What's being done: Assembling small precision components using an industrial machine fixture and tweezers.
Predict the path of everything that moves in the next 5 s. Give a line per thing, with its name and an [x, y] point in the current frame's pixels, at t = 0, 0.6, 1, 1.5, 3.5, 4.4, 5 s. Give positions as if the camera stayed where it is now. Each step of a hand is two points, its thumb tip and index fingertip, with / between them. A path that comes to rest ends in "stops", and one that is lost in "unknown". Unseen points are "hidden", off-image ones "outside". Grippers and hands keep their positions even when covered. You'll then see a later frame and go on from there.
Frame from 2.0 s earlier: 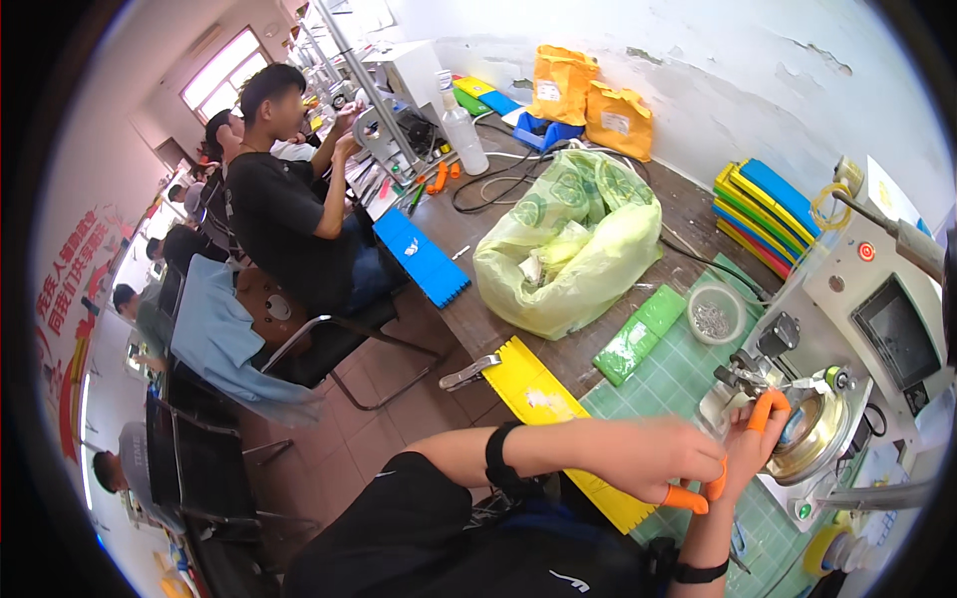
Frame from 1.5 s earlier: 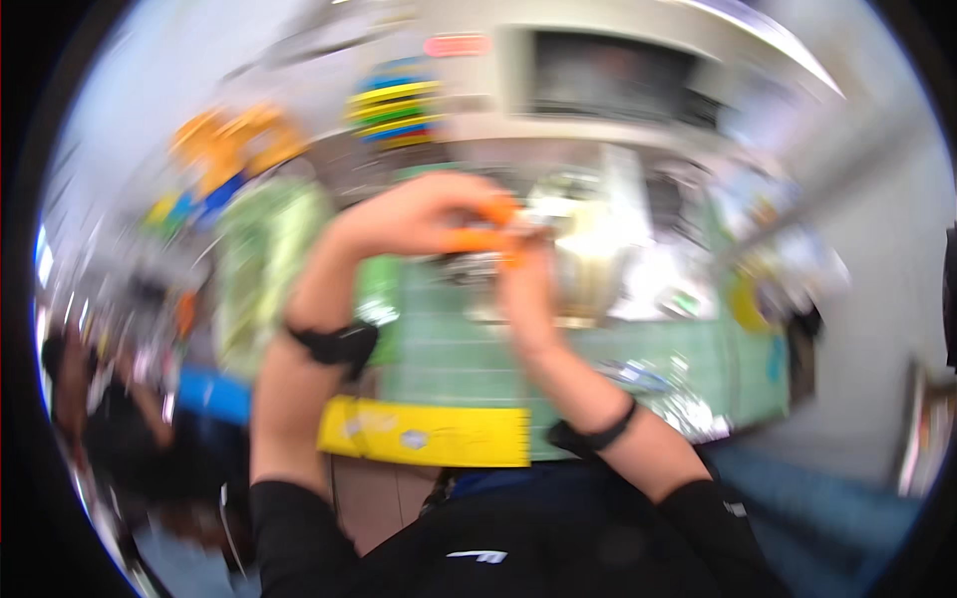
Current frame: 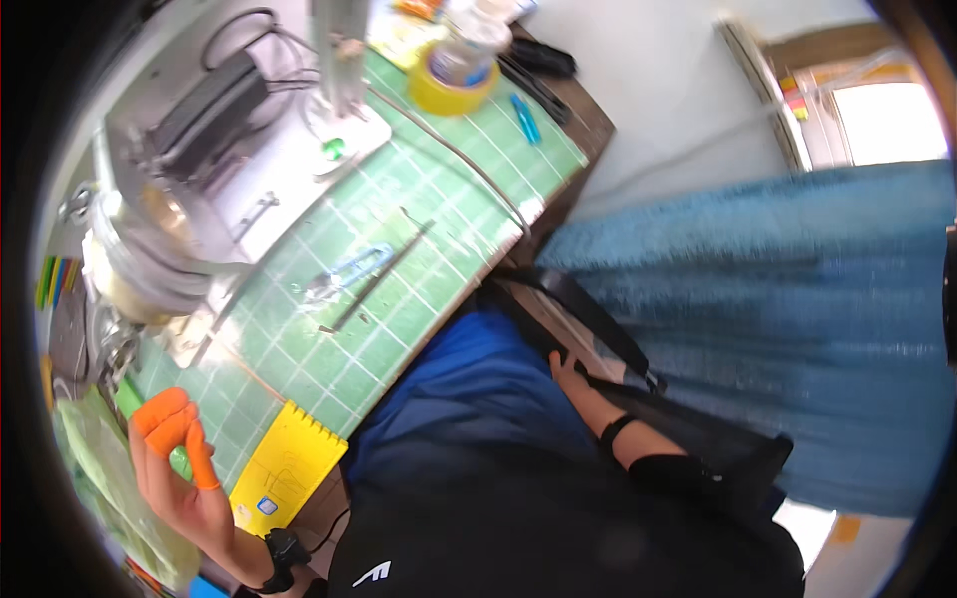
small orange-yellow snack packet: hidden [567, 355] [514, 322] hidden hidden outside outside
left hand: [187, 434]/[184, 416] [200, 439]/[190, 433] [193, 443]/[182, 439] [219, 416]/[208, 420] [212, 378]/[204, 381] [209, 399]/[206, 394] [204, 407]/[200, 404]
right hand: [550, 378]/[549, 349] [551, 357]/[545, 340] [498, 342]/[493, 316] [523, 367]/[499, 351] [520, 31]/[537, 37] [447, 2]/outside unknown

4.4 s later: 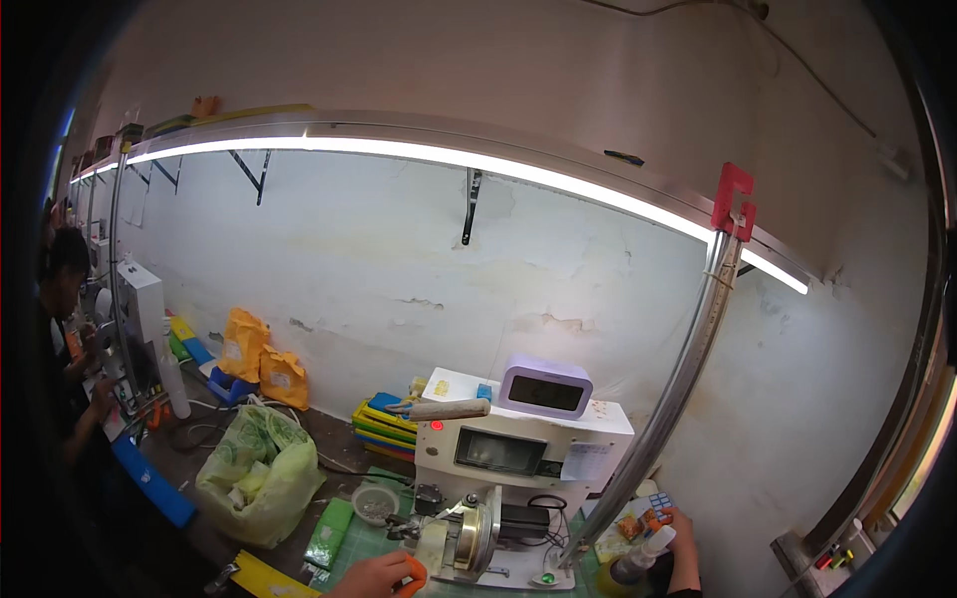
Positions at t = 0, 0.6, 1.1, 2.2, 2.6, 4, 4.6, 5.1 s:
right hand: [651, 523]/[662, 512] [780, 464]/[782, 454] [617, 84]/[640, 63] unknown

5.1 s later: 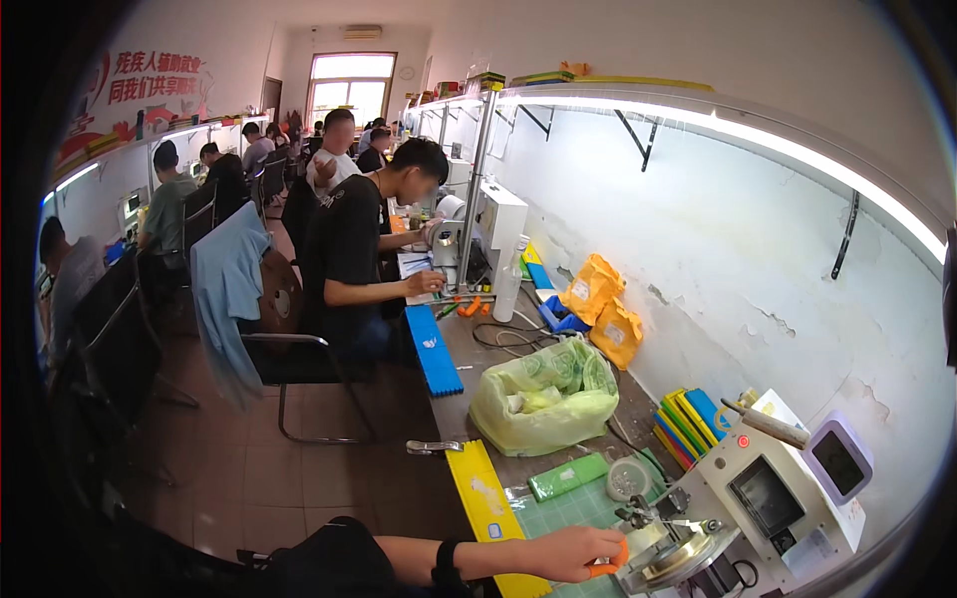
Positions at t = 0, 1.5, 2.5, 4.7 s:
left hand: [610, 569]/[609, 565] outside [313, 191]/[317, 191] outside

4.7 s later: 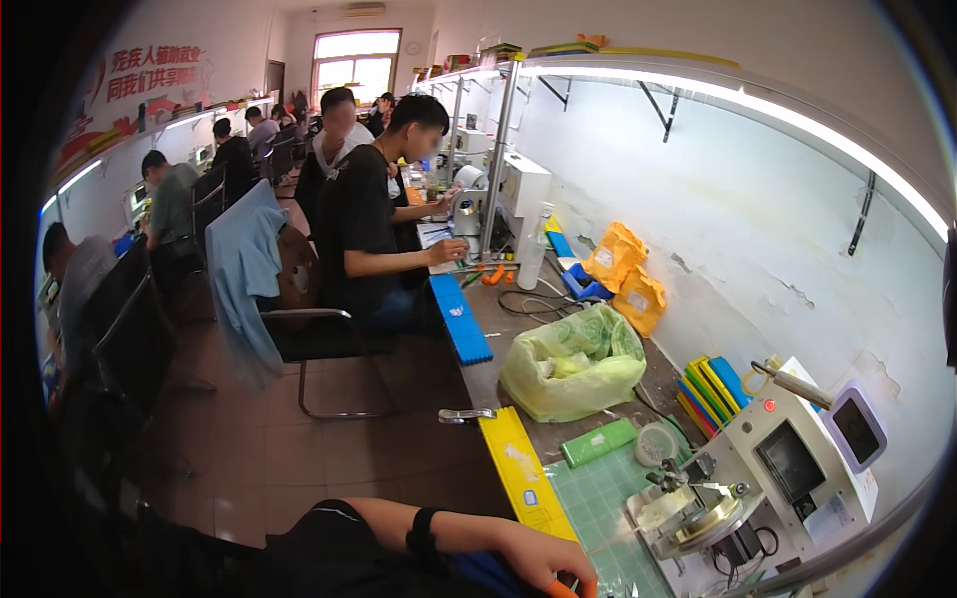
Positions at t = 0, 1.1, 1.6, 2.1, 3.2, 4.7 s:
left hand: outside [346, 156]/[327, 127] [337, 107]/[341, 98] [409, 519]/[460, 546] [453, 588]/[490, 597] outside

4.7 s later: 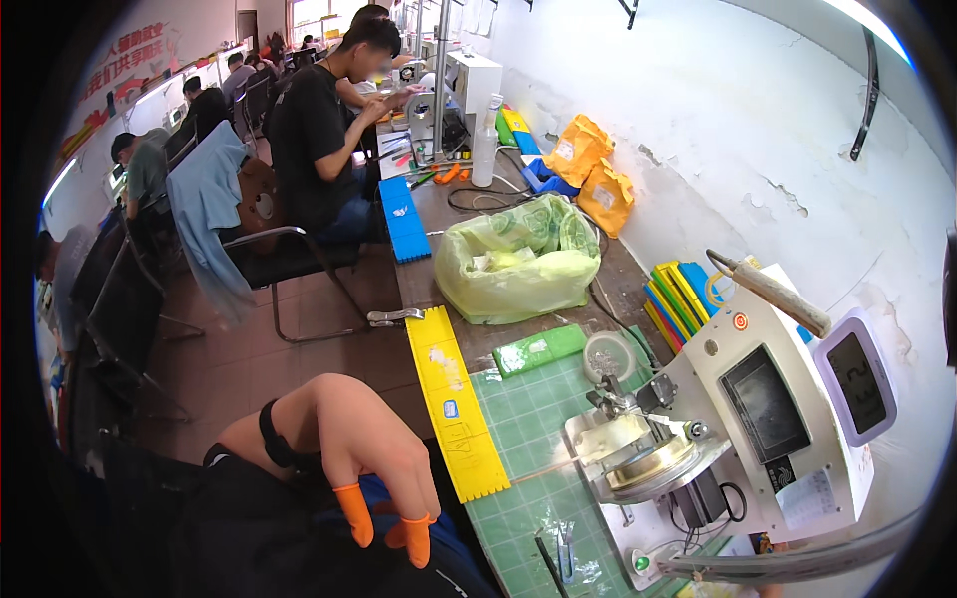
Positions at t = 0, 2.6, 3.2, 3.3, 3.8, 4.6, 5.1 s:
left hand: [364, 546]/[421, 564] [552, 402]/[567, 393] [606, 428]/[625, 418] [611, 422]/[627, 417] [624, 413]/[632, 408] [591, 369]/[613, 372] [586, 360]/[610, 365]

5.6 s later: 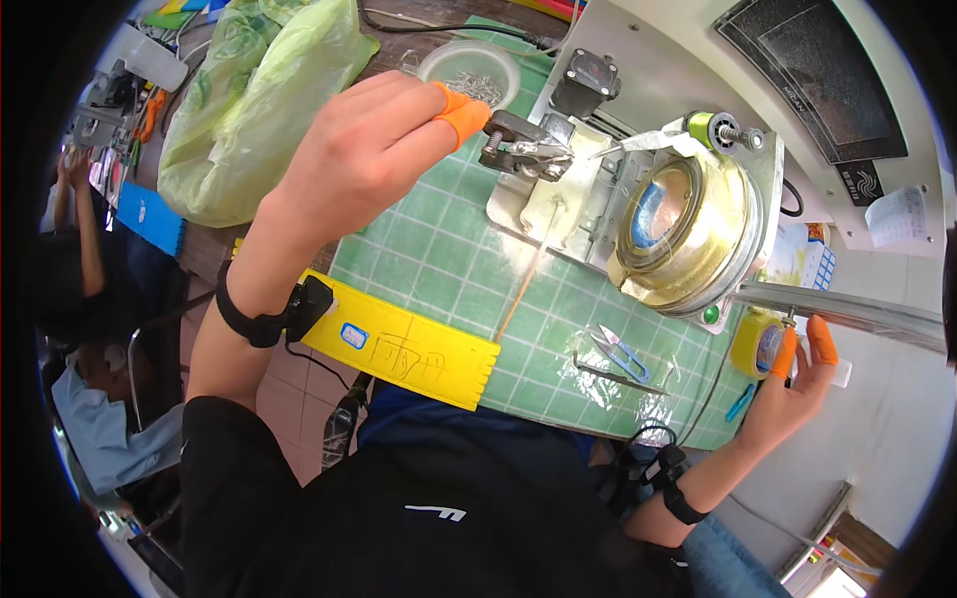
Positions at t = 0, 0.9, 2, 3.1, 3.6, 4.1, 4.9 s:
left hand: [440, 138]/[457, 118] [591, 223]/[630, 201] [502, 160]/[542, 127] [528, 200]/[532, 183] [519, 173]/[529, 155] [491, 163]/[506, 148] [518, 222]/[568, 194]
right hand: [791, 338]/[815, 321] [772, 327]/[794, 310] [550, 394]/[572, 373] [559, 308]/[575, 252] [579, 256]/[589, 198] [614, 190]/[594, 151] [474, 335]/[468, 337]

